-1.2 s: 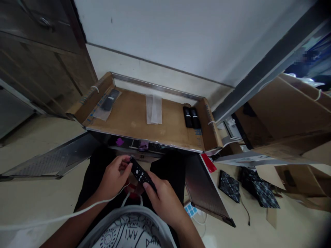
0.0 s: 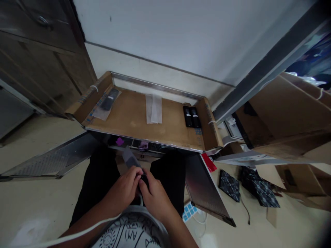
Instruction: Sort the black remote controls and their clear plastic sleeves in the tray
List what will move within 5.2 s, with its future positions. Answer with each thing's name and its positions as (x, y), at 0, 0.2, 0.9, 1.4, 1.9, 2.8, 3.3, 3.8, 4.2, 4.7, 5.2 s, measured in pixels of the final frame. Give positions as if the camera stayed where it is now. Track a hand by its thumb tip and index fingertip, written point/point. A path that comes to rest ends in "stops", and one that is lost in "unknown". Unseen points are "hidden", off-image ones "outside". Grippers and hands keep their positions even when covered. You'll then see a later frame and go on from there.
black remote control: (140, 173) (139, 175) (143, 172) (148, 172) (138, 143) (122, 101) stops
clear plastic sleeve: (131, 161) (133, 165) (148, 169) (153, 170) (140, 144) (120, 105) stops
left hand: (138, 176)/(142, 178) (140, 176)/(143, 177) (138, 166)/(139, 156) (136, 171)/(135, 180) (123, 165)/(125, 164) (180, 180)/(182, 174) (185, 180)/(182, 187) (187, 188)/(182, 192) (184, 193)/(182, 193) (190, 203)/(188, 200) (190, 205)/(189, 201)
right hand: (140, 181)/(138, 169) (141, 181)/(135, 174) (149, 169)/(147, 170) (171, 160)/(163, 164) unknown

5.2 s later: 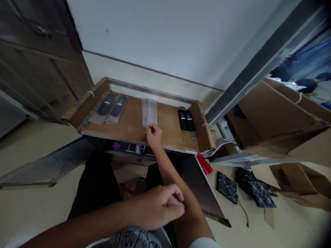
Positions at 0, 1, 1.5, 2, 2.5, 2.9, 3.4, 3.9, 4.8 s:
left hand: (183, 206)/(184, 202) (182, 197)/(183, 192) (182, 194)/(182, 192) (183, 194)/(181, 193) (186, 195)/(181, 198) (185, 194)/(182, 194) (181, 181)/(179, 186) (173, 160)/(177, 153) (121, 112)/(122, 107)
right hand: (147, 127)/(145, 130) (145, 127)/(144, 131) (145, 127)/(144, 131) (145, 127)/(144, 131) (145, 128)/(144, 131) (145, 127)/(144, 131) (146, 127)/(144, 131) (148, 126)/(146, 130) (178, 124)/(179, 121)

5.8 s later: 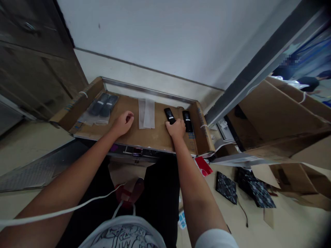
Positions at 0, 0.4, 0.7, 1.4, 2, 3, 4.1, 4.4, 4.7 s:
black remote control: (170, 118) (180, 113) (186, 114) (174, 117) (171, 117) stops
left hand: (132, 117)/(133, 116) (125, 112)/(127, 114) (125, 112)/(127, 114) (164, 128)/(164, 126) (166, 128)/(164, 129) (161, 124)/(160, 125) (162, 128)/(161, 127) stops
right hand: (169, 122)/(175, 121) (171, 120)/(177, 120) (174, 118)/(178, 120) (161, 121)/(167, 125) (161, 121)/(166, 125) (159, 124)/(164, 126) (159, 122)/(164, 126) stops

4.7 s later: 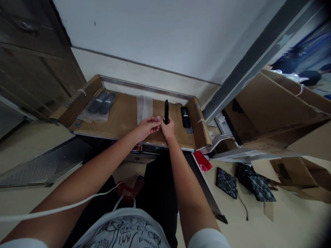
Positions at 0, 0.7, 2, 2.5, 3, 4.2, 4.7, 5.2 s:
black remote control: (167, 113) (167, 113) (149, 165) (149, 165) (149, 166) (147, 168) (153, 164) (152, 168)
left hand: (161, 123)/(157, 122) (162, 123)/(156, 122) (143, 174)/(138, 175) (144, 173)/(138, 174) (144, 174)/(139, 174) (144, 171)/(141, 174) (143, 170)/(142, 174) (123, 172)/(125, 172)
right hand: (158, 117)/(162, 122) (158, 117)/(162, 122) (141, 169)/(145, 173) (141, 169)/(145, 173) (141, 169)/(145, 173) (144, 164)/(139, 174) (143, 165)/(145, 171) (148, 165)/(148, 171)

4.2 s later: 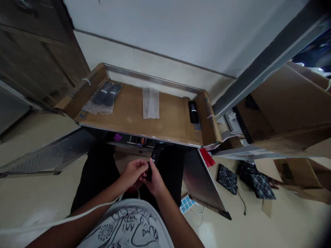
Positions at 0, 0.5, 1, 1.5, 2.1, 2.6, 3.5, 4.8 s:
black remote control: (153, 162) (158, 158) (158, 163) (156, 164) (168, 171) (168, 168) (168, 169) (133, 164)
clear plastic sleeve: (154, 104) (154, 104) (154, 104) (154, 104) (154, 104) (155, 103) (161, 114) (166, 114)
left hand: (150, 166)/(147, 168) (148, 164)/(147, 168) (128, 165)/(130, 165) (142, 164)/(143, 166) (135, 135)/(136, 135) (152, 118)/(155, 111) (162, 129)/(163, 131) (165, 128)/(166, 131)
right hand: (150, 159)/(144, 168) (149, 159)/(150, 165) (153, 160)/(153, 166) (158, 159)/(151, 168) (164, 170)/(158, 171) (166, 167)/(160, 168) (165, 169)/(158, 169) (128, 162)/(129, 160)

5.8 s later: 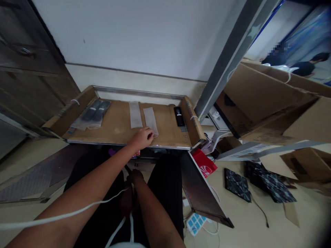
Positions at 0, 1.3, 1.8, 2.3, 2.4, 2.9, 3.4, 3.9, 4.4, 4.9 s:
black remote control: (129, 172) (161, 158) (159, 151) (157, 144) (156, 143) (151, 133) (149, 129) (148, 124) (147, 122) (149, 124)
clear plastic sleeve: (151, 121) (154, 125) (148, 121) (148, 120) (149, 121) (149, 118) (148, 118) (144, 117) (145, 120) (147, 123)
left hand: (152, 134)/(154, 137) (152, 139)/(155, 138) (151, 135)/(154, 135) (151, 135)/(153, 135) (151, 135)/(153, 135) (150, 132)/(151, 131) (147, 128)/(147, 127) (148, 128)/(147, 127) (149, 131)/(149, 130) (147, 119)/(146, 124)
right hand: (125, 171)/(127, 169) (160, 155)/(160, 161) (155, 149)/(157, 152) (151, 143)/(162, 136) (150, 141)/(162, 132) (154, 128)/(156, 131) (147, 142)/(153, 132) (146, 134)/(153, 127) (149, 130)/(154, 128) (153, 131)/(155, 128)

